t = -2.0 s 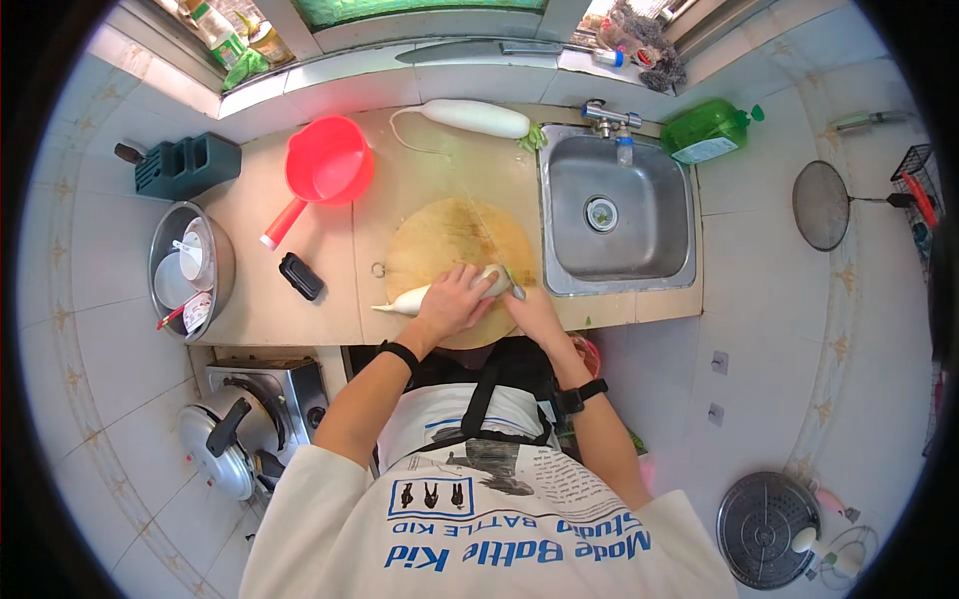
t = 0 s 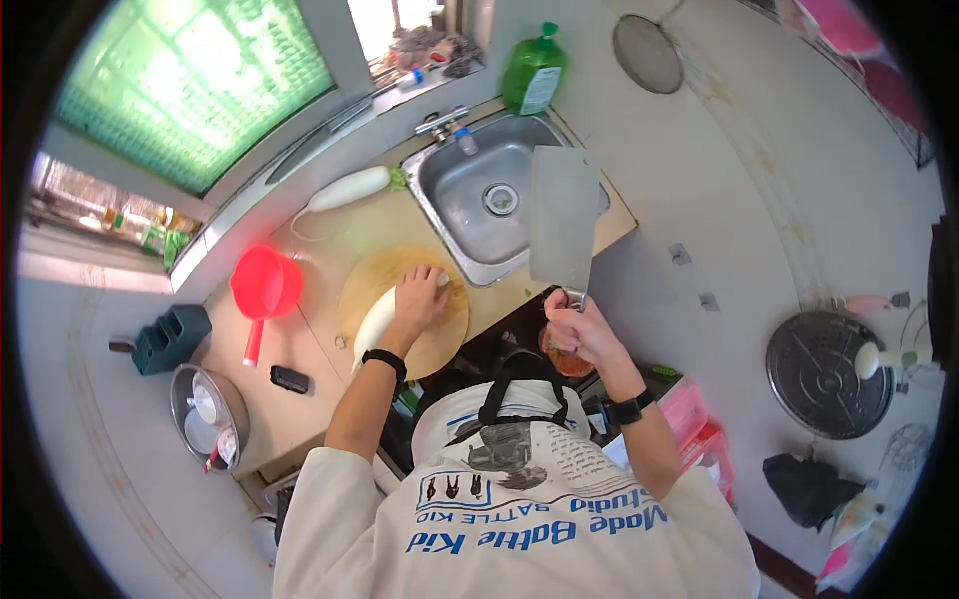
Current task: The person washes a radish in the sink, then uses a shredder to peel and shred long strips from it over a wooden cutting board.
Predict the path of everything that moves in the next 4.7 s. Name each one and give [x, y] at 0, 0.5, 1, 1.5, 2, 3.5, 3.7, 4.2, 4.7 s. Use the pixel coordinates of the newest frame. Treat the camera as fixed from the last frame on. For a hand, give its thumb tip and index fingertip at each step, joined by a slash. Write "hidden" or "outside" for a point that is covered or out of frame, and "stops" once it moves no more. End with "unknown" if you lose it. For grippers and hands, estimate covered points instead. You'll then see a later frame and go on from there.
steel cleaver: [563, 222] [644, 246] [649, 317] [649, 327] [539, 290] [517, 296] [519, 300] [521, 316] [501, 324]
left hand: [447, 294]/[441, 272] [440, 284]/[438, 276] [561, 352]/[555, 347] [559, 349]/[555, 345] [387, 329]/[379, 318] [423, 292]/[406, 284] [423, 292]/[406, 284] [422, 289]/[405, 282] [394, 330]/[380, 307]
right hand: [547, 315]/[551, 314] [606, 322]/[605, 327] [645, 365]/[641, 363] [645, 376]/[643, 374] [573, 333]/[576, 336] [528, 321]/[531, 326] [528, 325]/[532, 330] [528, 342]/[531, 345] [512, 344]/[514, 347]

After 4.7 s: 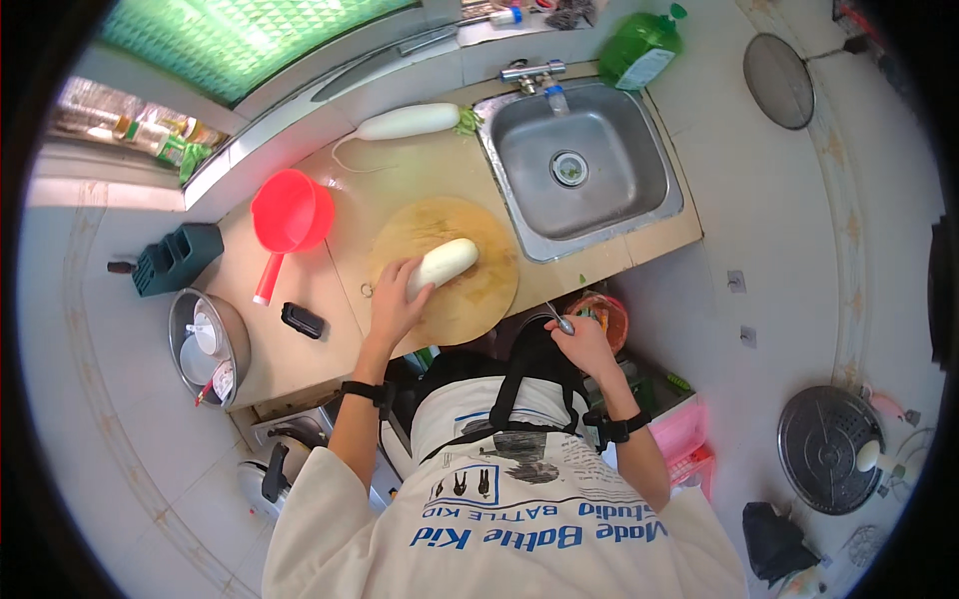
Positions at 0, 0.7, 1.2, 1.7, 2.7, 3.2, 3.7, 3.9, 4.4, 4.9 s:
white radish with trimmed top: [439, 268] [435, 274] [428, 262] [444, 280] [454, 284] [454, 281] [456, 276] [455, 269] [454, 267] [464, 267]
steel cleaver: [551, 308] [482, 243] [483, 235] [488, 239] [430, 213] stops
left hand: [431, 287]/[420, 259] [396, 318]/[387, 310] [395, 319]/[392, 316] [415, 323]/[402, 310] [454, 306]/[438, 276] [447, 308]/[431, 277] [446, 305]/[428, 273] [448, 299]/[431, 268] [455, 297]/[435, 266] [463, 292]/[444, 262]
right hand: [554, 329]/[554, 331] [517, 284]/[532, 293] [512, 279]/[523, 291] [517, 283]/[526, 296] [485, 229]/[488, 216] [481, 231]/[478, 214] [532, 178]/[536, 155] unknown

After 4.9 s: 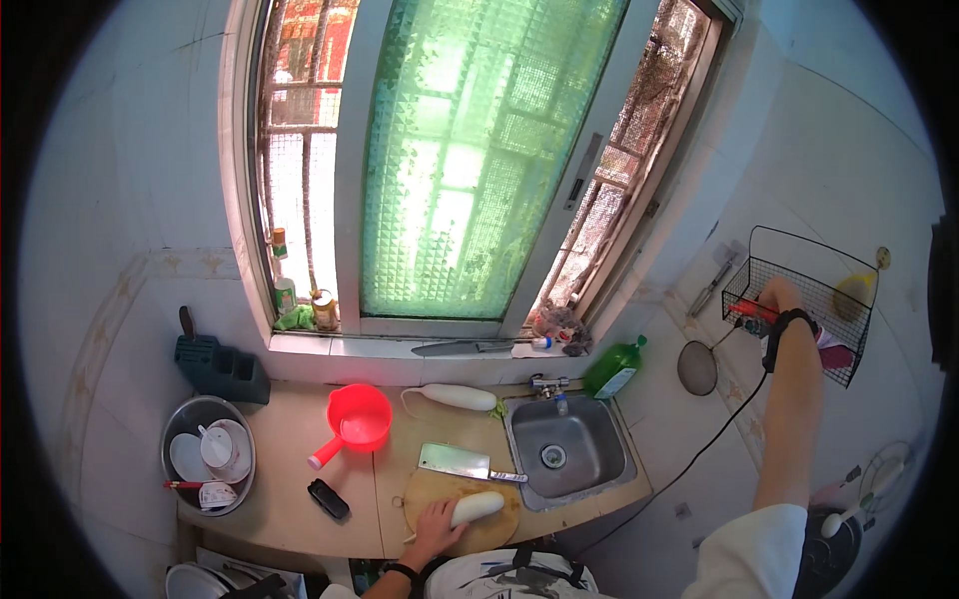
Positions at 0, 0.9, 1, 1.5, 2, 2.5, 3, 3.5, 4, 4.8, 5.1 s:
white radish with trimmed top: [470, 509] [470, 512] [465, 510] [459, 516] [451, 521] [450, 530] [447, 546] [444, 554] [443, 555] [451, 538] [448, 546]
orange shredder peeler: [755, 311] [654, 453] [598, 464] [578, 482] [536, 500] [494, 498] [462, 502] [463, 517] [464, 518] [532, 482] [479, 512]
left hand: [465, 527]/[455, 502] [465, 530]/[455, 505] [458, 529]/[448, 503] [446, 536]/[437, 506] [451, 534]/[444, 536] [453, 551]/[451, 553] [458, 563]/[454, 564] stops
right hand: [755, 317]/[765, 316] [643, 456]/[659, 422] [585, 467]/[594, 449] [579, 471]/[574, 468] [533, 497]/[525, 495] [487, 494]/[485, 487] [455, 511]/[455, 502] [455, 531]/[448, 518] [456, 531]/[448, 521] [519, 482]/[518, 477] [478, 499]/[461, 507]

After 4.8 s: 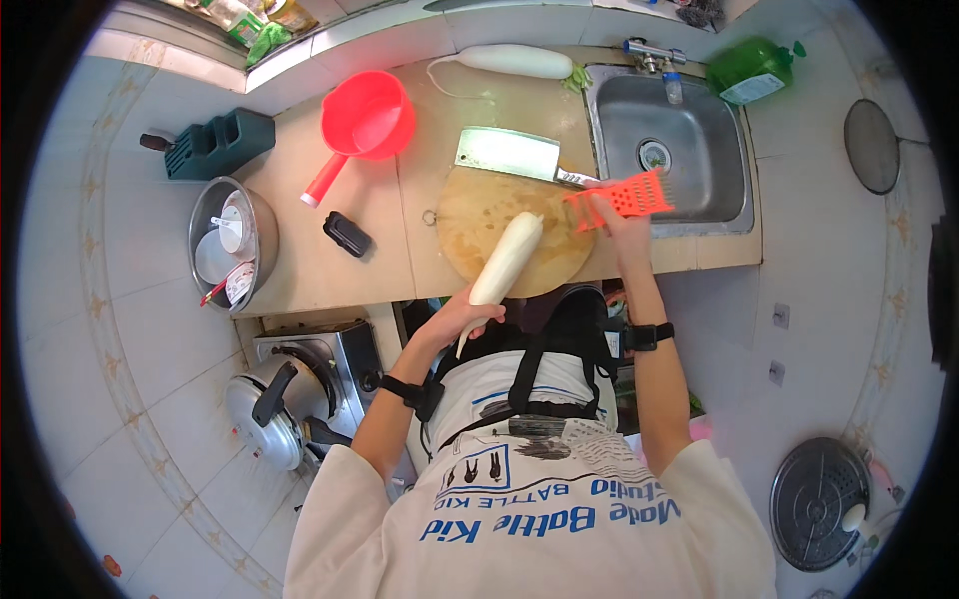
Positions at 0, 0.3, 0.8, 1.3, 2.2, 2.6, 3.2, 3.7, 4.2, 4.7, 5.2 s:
white radish with trimmed top: [502, 267] [499, 278] [505, 267] [492, 257] [465, 238] [472, 242] [472, 232] [489, 232] [497, 235] [484, 217] [485, 220]
orange shredder peeler: [619, 201] [539, 234] [607, 210] [606, 217] [586, 227] [590, 223] [559, 222] [601, 214] [623, 245] stops
left hand: [503, 310]/[502, 296] [505, 312]/[502, 298] [499, 308]/[497, 294] [479, 288]/[466, 285] [481, 276]/[457, 248] [488, 290]/[472, 254] [493, 272]/[479, 239] [491, 273]/[476, 243] [485, 273]/[468, 239] [463, 275]/[448, 237] [547, 268]/[563, 241]
right hand: [601, 194]/[600, 186] [539, 214]/[514, 224] [604, 199]/[586, 203] [590, 203]/[591, 201] [583, 210]/[579, 209] [587, 207]/[582, 209] [535, 221]/[540, 213] [582, 207]/[586, 204] [600, 235]/[605, 230] [599, 229]/[601, 222] [598, 241]/[602, 234]

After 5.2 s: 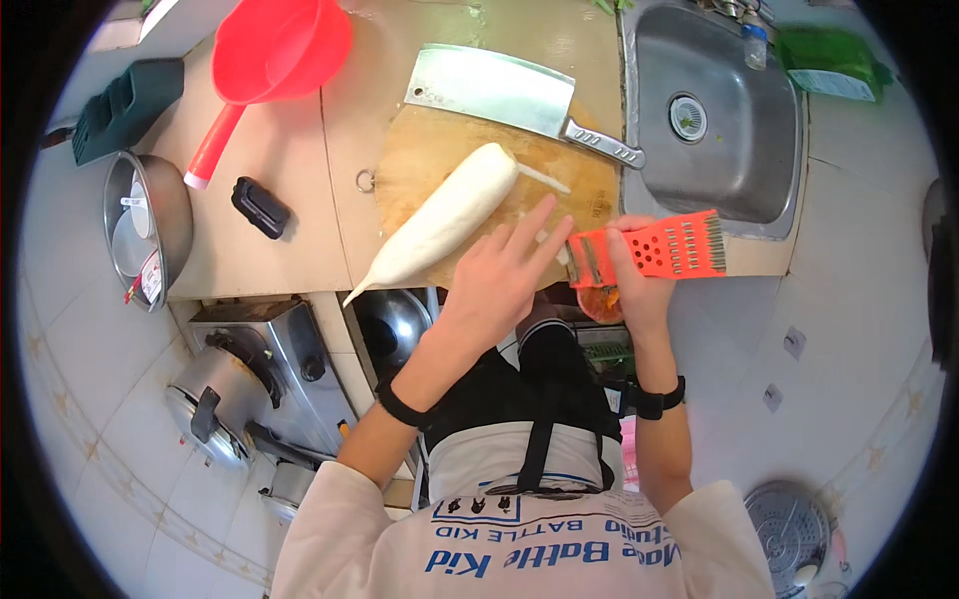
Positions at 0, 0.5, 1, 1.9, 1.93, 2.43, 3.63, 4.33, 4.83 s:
white radish with trimmed top: [442, 220] [442, 220] [425, 219] [404, 233] [406, 233] [416, 243] [429, 221] [422, 224] [407, 226]
orange shredder peeler: [647, 250] [685, 264] [602, 224] [481, 223] [477, 223] [517, 176] [571, 249] [524, 217] [466, 225]
left hand: [532, 264]/[561, 230] [548, 222]/[560, 180] [402, 271]/[379, 247] [446, 284]/[413, 242] [447, 285]/[414, 243] [444, 287]/[412, 244] [420, 278]/[399, 226] stops
right hand: [612, 235]/[619, 225] [664, 241]/[667, 239] [567, 203]/[575, 194] [450, 220]/[454, 208] [447, 221]/[451, 209] [476, 178]/[482, 170] [560, 239]/[522, 231] [484, 210]/[480, 199] [422, 231]/[421, 216]

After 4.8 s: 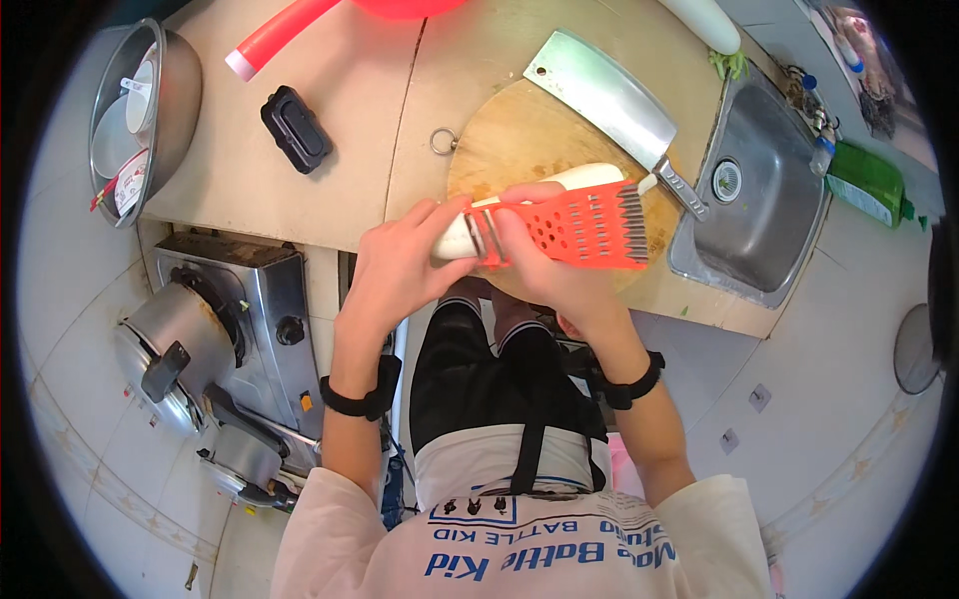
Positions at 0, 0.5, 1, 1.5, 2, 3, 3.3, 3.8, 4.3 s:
white radish with trimmed top: [502, 211] [511, 214] [518, 212] [518, 211] [520, 209] [510, 203] [510, 204] [517, 211] [527, 206]
orange shredder peeler: [557, 229] [678, 216] [730, 283] [655, 293] [655, 272] [585, 238] [562, 237] [684, 235] [707, 265]
left hand: [472, 262]/[467, 203] [473, 260]/[466, 200] [470, 254]/[470, 195] [463, 255]/[465, 190] [469, 253]/[468, 191] [466, 254]/[474, 187] [462, 252]/[474, 191] [474, 248]/[475, 193] [483, 230]/[486, 170]
right hand: [508, 219]/[508, 203] [644, 193]/[649, 181] [717, 259]/[683, 235] [637, 280]/[615, 231] [645, 252]/[612, 221] [547, 221]/[538, 201] [512, 224]/[512, 205] [644, 211]/[647, 197] [690, 241]/[684, 227]

